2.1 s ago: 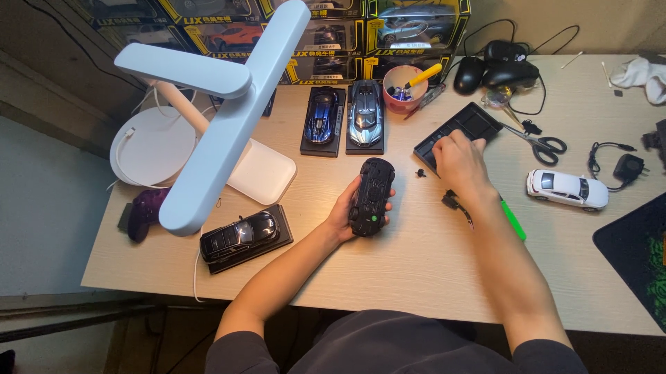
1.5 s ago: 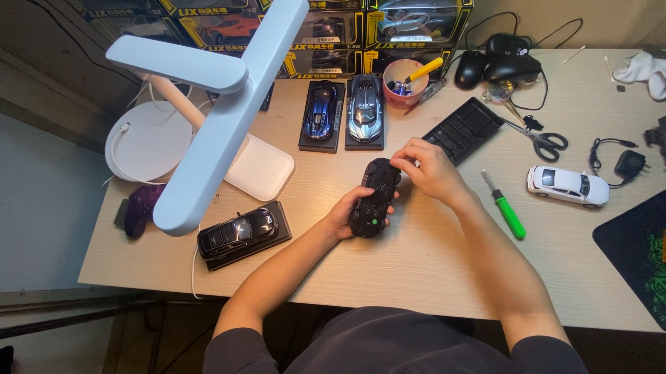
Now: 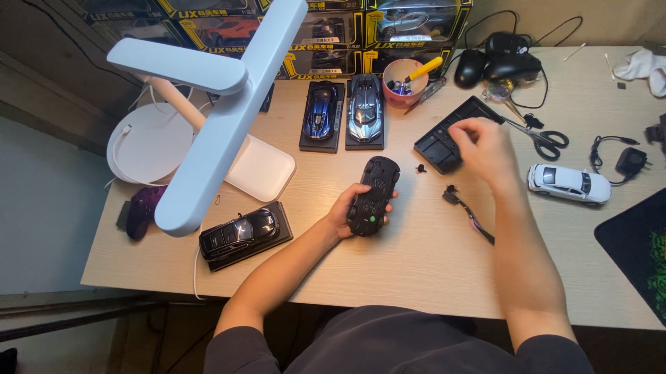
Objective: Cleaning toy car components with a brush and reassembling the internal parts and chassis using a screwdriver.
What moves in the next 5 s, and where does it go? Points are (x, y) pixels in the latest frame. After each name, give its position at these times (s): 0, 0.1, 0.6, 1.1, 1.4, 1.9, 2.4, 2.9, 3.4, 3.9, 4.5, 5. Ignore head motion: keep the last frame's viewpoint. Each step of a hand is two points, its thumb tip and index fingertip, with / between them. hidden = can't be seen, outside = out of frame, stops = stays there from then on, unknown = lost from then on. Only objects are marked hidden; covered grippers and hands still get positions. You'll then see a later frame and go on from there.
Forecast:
black toy car with green sticker on its underside: (374, 195) (371, 193) (373, 195) (373, 194) (373, 194) (352, 178) (350, 179) (350, 178) (350, 178) (352, 179) (356, 180) (360, 185)
green-handled screwdriver: (505, 205) (505, 205) (505, 205) (505, 205) (505, 205) (505, 205) (505, 205) (505, 205) (505, 205) (502, 204) (519, 158) (400, 132)
left hand: (372, 184)/(393, 189) (369, 180)/(390, 186) (372, 180)/(392, 187) (370, 180)/(390, 186) (370, 180)/(390, 185) (341, 162)/(367, 165) (338, 162)/(365, 168) (337, 162)/(365, 164) (336, 162)/(361, 160) (339, 167)/(365, 162) (333, 163)/(369, 162) (345, 161)/(376, 172)
right hand: (451, 132)/(451, 129) (462, 149)/(460, 143) (434, 157)/(432, 153) (431, 158)/(430, 157) (431, 156)/(433, 159) (361, 203)/(362, 201) (353, 207)/(355, 207) (353, 208)/(354, 203) (367, 191)/(363, 181) (506, 215)/(525, 232) (541, 161)/(550, 154) (412, 127)/(416, 115)

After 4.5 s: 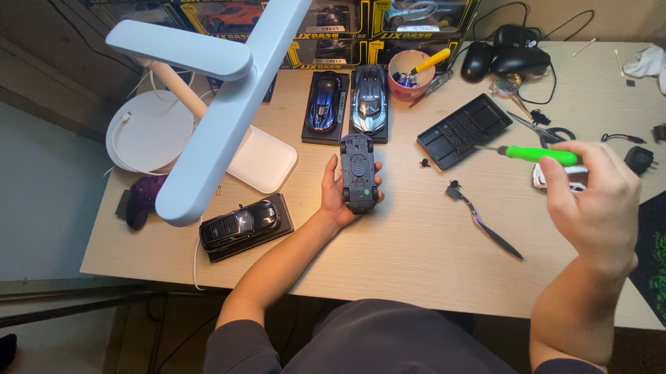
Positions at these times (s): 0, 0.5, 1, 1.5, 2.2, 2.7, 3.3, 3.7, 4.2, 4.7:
black toy car with green sticker on its underside: (358, 173) (362, 179) (364, 179) (374, 188) stops
green-handled screwdriver: (527, 154) (408, 124) (404, 127) (419, 141) stops
left hand: (336, 155)/(372, 155) (347, 154)/(379, 166) (351, 153)/(382, 168) (368, 162)/(391, 183) (370, 160)/(393, 185) stops
right hand: (548, 158)/(558, 151) (419, 120)/(423, 107) (406, 122)/(408, 112) (413, 131)/(429, 124) (411, 135)/(435, 133) (407, 144)/(425, 128) (420, 145)/(429, 138) (416, 145)/(424, 138) (409, 140)/(433, 136) (411, 143)/(429, 131)

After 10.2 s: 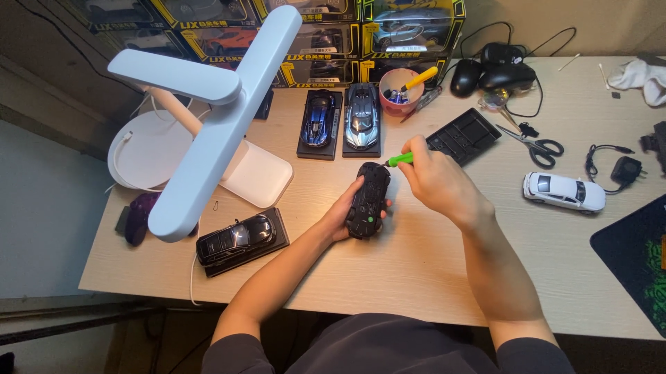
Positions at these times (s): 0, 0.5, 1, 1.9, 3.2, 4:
black toy car with green sticker on its underside: (367, 199) (368, 200) (369, 200) (358, 191) (355, 187) (355, 187)
green-handled screwdriver: (399, 160) (397, 160) (402, 160) (384, 196) (376, 214) (375, 216)
left hand: (364, 173)/(387, 195) (364, 174)/(387, 196) (365, 175)/(388, 195) (347, 171)/(375, 179) (337, 171)/(367, 171) (339, 170)/(368, 171)
right hand: (402, 165)/(408, 154) (402, 166)/(405, 151) (397, 155)/(428, 164) (390, 193)/(385, 185) (363, 215)/(394, 216) (374, 218)/(397, 217)

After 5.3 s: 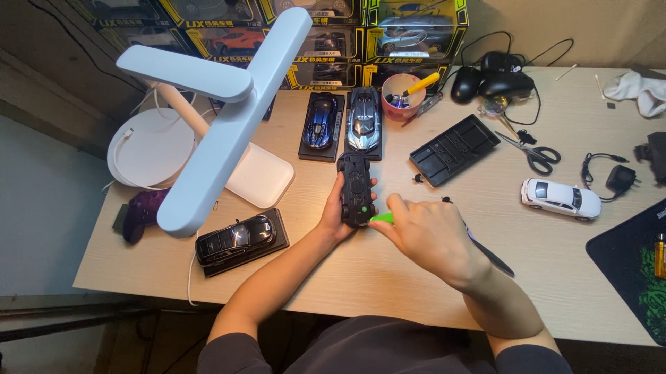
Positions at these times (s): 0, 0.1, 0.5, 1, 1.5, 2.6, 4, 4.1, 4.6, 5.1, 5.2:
right hand: (378, 224)/(398, 214) (377, 234)/(388, 216) (382, 226)/(395, 218) (377, 226)/(400, 222) (381, 229)/(392, 218) (373, 222)/(401, 221) (371, 229)/(397, 225) (377, 233)/(381, 215) (379, 232)/(383, 216) (373, 236)/(379, 224) (379, 232)/(388, 228)

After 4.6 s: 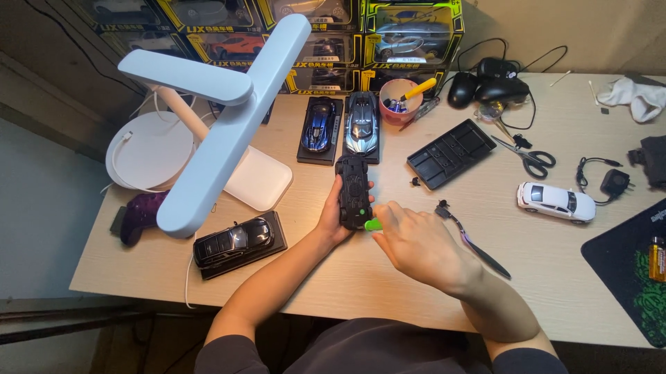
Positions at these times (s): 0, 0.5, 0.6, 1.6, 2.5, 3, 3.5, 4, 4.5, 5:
green-handled screwdriver: (374, 224) (370, 227) (371, 226) (374, 226) (375, 184) (374, 184) (380, 197) (380, 192) (381, 189) (375, 195)
left hand: (338, 174)/(366, 177) (339, 175)/(366, 178) (339, 175)/(366, 178) (336, 174)/(368, 179) (338, 175)/(372, 185) (338, 175)/(372, 186) (348, 183)/(367, 183) stops
right hand: (377, 234)/(381, 218) (371, 239)/(377, 227) (377, 234)/(386, 230) (378, 233)/(390, 226) (383, 184)/(387, 179) (383, 186)/(387, 180) (381, 200)/(400, 202) (375, 193)/(401, 191) (386, 190)/(395, 172) (378, 201)/(384, 194)

